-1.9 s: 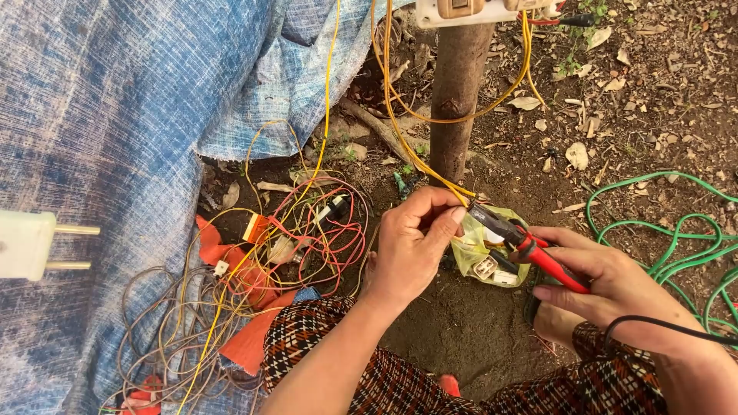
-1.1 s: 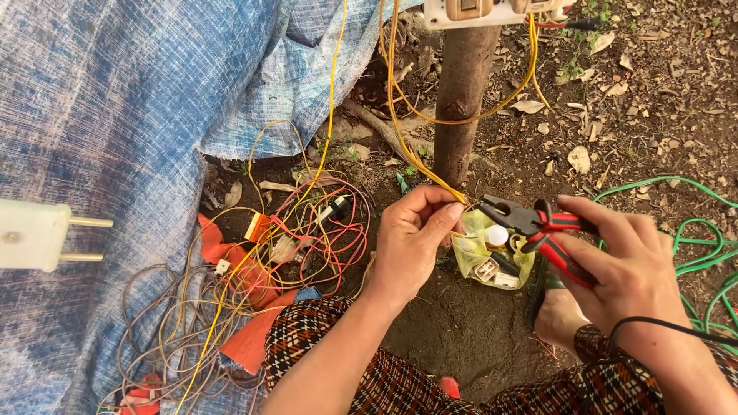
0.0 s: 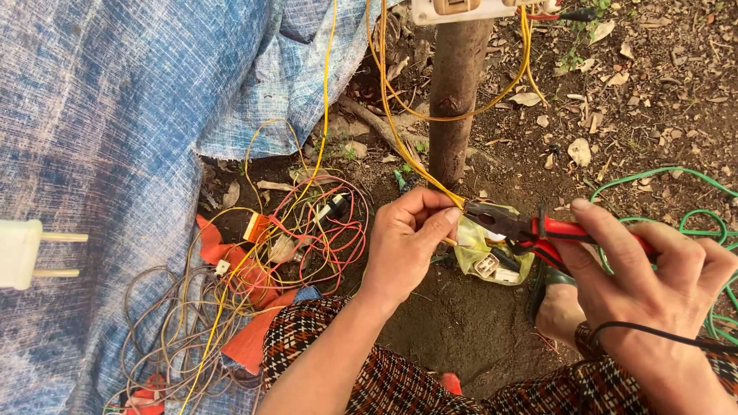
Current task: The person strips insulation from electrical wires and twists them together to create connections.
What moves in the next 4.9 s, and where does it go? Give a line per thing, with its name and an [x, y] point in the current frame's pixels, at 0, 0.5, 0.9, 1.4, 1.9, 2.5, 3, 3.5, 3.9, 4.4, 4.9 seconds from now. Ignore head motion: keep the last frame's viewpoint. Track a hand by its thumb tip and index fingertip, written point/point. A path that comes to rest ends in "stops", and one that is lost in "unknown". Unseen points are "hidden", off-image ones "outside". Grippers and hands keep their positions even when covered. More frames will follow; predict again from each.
red and black pliers: [533, 228] [536, 224] [548, 223] [583, 201] [507, 235] [492, 248] stops
pair of yellow wires: [445, 191] [445, 191] [445, 194] [430, 187] [429, 199] [430, 186] [443, 182] [455, 184] [461, 182] [472, 162] [487, 185]
thin brownish wire: hidden hidden hidden hidden hidden hidden hidden [524, 193] [538, 186] [561, 170] [570, 175]
left hand: [456, 216]/[459, 215] [456, 216]/[457, 214] [462, 220]/[471, 209] [448, 206]/[454, 204] [448, 211]/[451, 216] [458, 197]/[463, 193] [465, 189]/[467, 190] [457, 189]/[468, 186] [477, 192]/[484, 189] [478, 179]/[432, 138] [478, 184]/[486, 178]
right hand: [566, 250]/[567, 229] [572, 262]/[561, 235] [567, 266]/[555, 244] [577, 248]/[569, 218] [505, 262]/[504, 250] [496, 222]/[507, 208] [452, 227]/[453, 209] [517, 212]/[507, 206] [531, 200]/[517, 198] [550, 193]/[545, 183] [566, 190]/[564, 180]

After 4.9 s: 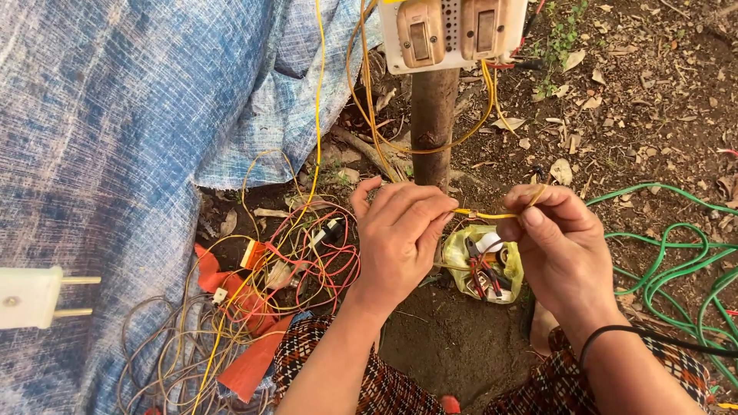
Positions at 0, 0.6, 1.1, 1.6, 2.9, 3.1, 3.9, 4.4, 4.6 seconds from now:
pair of yellow wires: [459, 211] [456, 191] [455, 191] [456, 200] [455, 201] [455, 197] [472, 199] [479, 210] [465, 202]
thin brownish wire: [534, 199] [558, 195] [560, 193] [568, 202] [529, 230] [518, 225] [517, 214] [504, 212] [487, 237]
left hand: [450, 211]/[455, 206] [426, 194]/[414, 203] [423, 189]/[410, 170] [434, 188]/[424, 165] [441, 189]/[434, 215] [442, 188]/[451, 167] [476, 185]/[486, 174] [476, 168]/[483, 156] [457, 161]/[467, 159]
right hand: [531, 213]/[529, 205] [554, 203]/[555, 199] [557, 204]/[559, 198] [563, 215]/[566, 205] [525, 248]/[520, 239] [517, 242]/[511, 233] [513, 226]/[513, 216] [499, 222]/[501, 205] [493, 229]/[487, 222]

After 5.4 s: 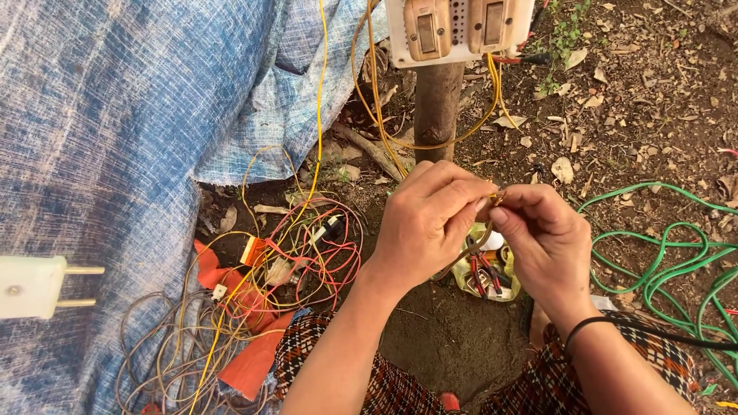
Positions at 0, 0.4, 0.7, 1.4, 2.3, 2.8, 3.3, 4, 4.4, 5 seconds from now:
thin brownish wire: [487, 228] [487, 229] [485, 230] [476, 224] [489, 221] [491, 211] [489, 217] [490, 218] [490, 211] [494, 216]
left hand: [479, 196]/[496, 192] [488, 203]/[499, 196] [491, 206]/[499, 199] [487, 215]/[484, 208] [484, 229]/[487, 216] [483, 210]/[487, 205] [481, 216]/[486, 209] [476, 209]/[485, 209] stops
right hand: [499, 212]/[496, 202] [500, 210]/[498, 202] [496, 213]/[498, 209] [504, 197]/[518, 199] [498, 215]/[504, 216] [499, 235]/[506, 213] [510, 209]/[496, 211] [498, 224]/[497, 234] [505, 206]/[502, 206] [505, 227]/[498, 218]

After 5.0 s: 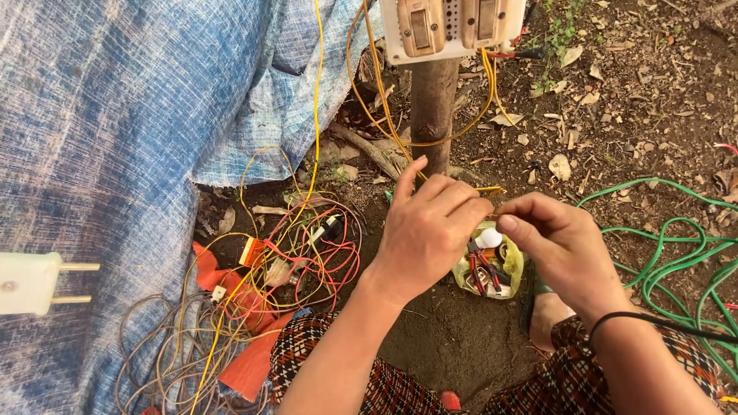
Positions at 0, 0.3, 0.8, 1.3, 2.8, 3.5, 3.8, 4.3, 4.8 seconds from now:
pair of yellow wires: [485, 195] [484, 195] [486, 200] [487, 196] [481, 198] [485, 204] [485, 203] [479, 203] [482, 213]
left hand: [475, 209]/[487, 206] [479, 211]/[487, 204] [480, 216]/[488, 210] [487, 210]/[489, 211] [479, 213]/[483, 208] [486, 218]/[485, 207] [481, 214]/[483, 218] [477, 213]/[481, 208] [494, 235]/[482, 226]
right hand: [504, 227]/[497, 218] [512, 215]/[515, 205] [507, 211]/[510, 212] [506, 225]/[502, 220] [496, 227]/[502, 204] [512, 204]/[500, 208] [494, 217]/[499, 217] [488, 229]/[501, 204] [487, 227]/[494, 219]

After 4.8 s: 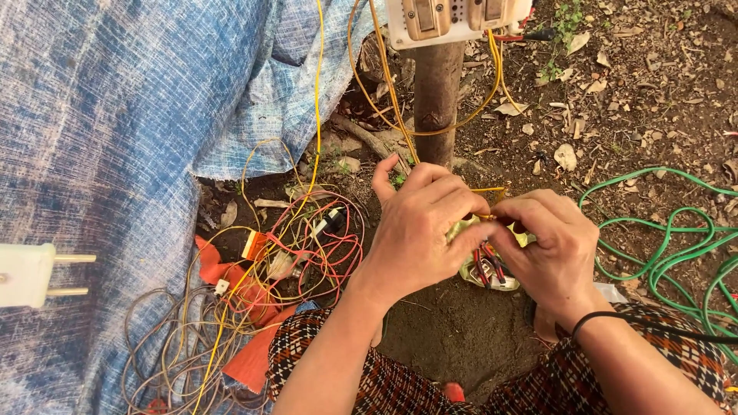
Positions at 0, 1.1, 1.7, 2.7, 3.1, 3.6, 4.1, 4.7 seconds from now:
pair of yellow wires: [484, 205] [494, 208] [493, 198] [488, 200] [406, 166] [457, 159] stops
thin brownish wire: [494, 216] [504, 208] [508, 207] [493, 214] [479, 210] [462, 205] stops
left hand: [497, 227]/[485, 218] [492, 221]/[493, 216] [494, 220]/[502, 218] [488, 217]/[485, 225] [486, 215]/[496, 190] [447, 189]/[452, 173] [299, 151]/[293, 143] [372, 209]/[373, 207]
right hand: [490, 220]/[497, 211] [505, 225]/[508, 220] [513, 229]/[515, 221] [499, 236]/[509, 221] [576, 205]/[574, 197] [610, 194]/[612, 178] [600, 226]/[601, 207] [562, 264]/[561, 249]

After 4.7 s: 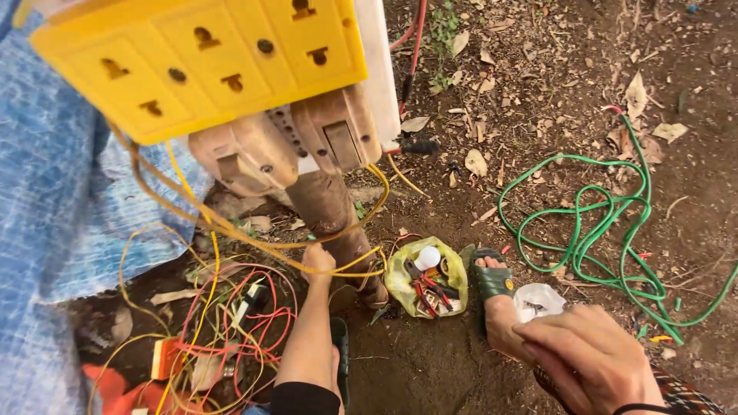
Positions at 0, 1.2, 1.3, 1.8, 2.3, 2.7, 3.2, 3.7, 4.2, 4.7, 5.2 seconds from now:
strip of black tape: hidden hidden hidden [476, 383] [481, 388] [474, 366] [449, 380] [446, 403] [447, 394] [458, 403] [447, 413]
green plastic scrap: hidden [385, 358] [420, 408] outside outside outside hidden hidden hidden hidden hidden
left hand: [321, 252]/[323, 248] [381, 318]/[375, 276] [420, 353]/[421, 304] [453, 408]/[464, 370] [453, 410]/[461, 391] [430, 381]/[432, 371] [438, 389]/[441, 381] [431, 396]/[425, 374] outside/[417, 372] outside/[432, 390] outside/[410, 355]
right hand: [528, 351]/[525, 336] [494, 373]/[480, 352] [497, 384]/[488, 344] [520, 367]/[511, 367] [508, 376]/[498, 375] [526, 344]/[516, 378] [467, 395]/[466, 386] outside [466, 414]/[465, 406] [480, 407]/[473, 398] [476, 414]/[457, 372]

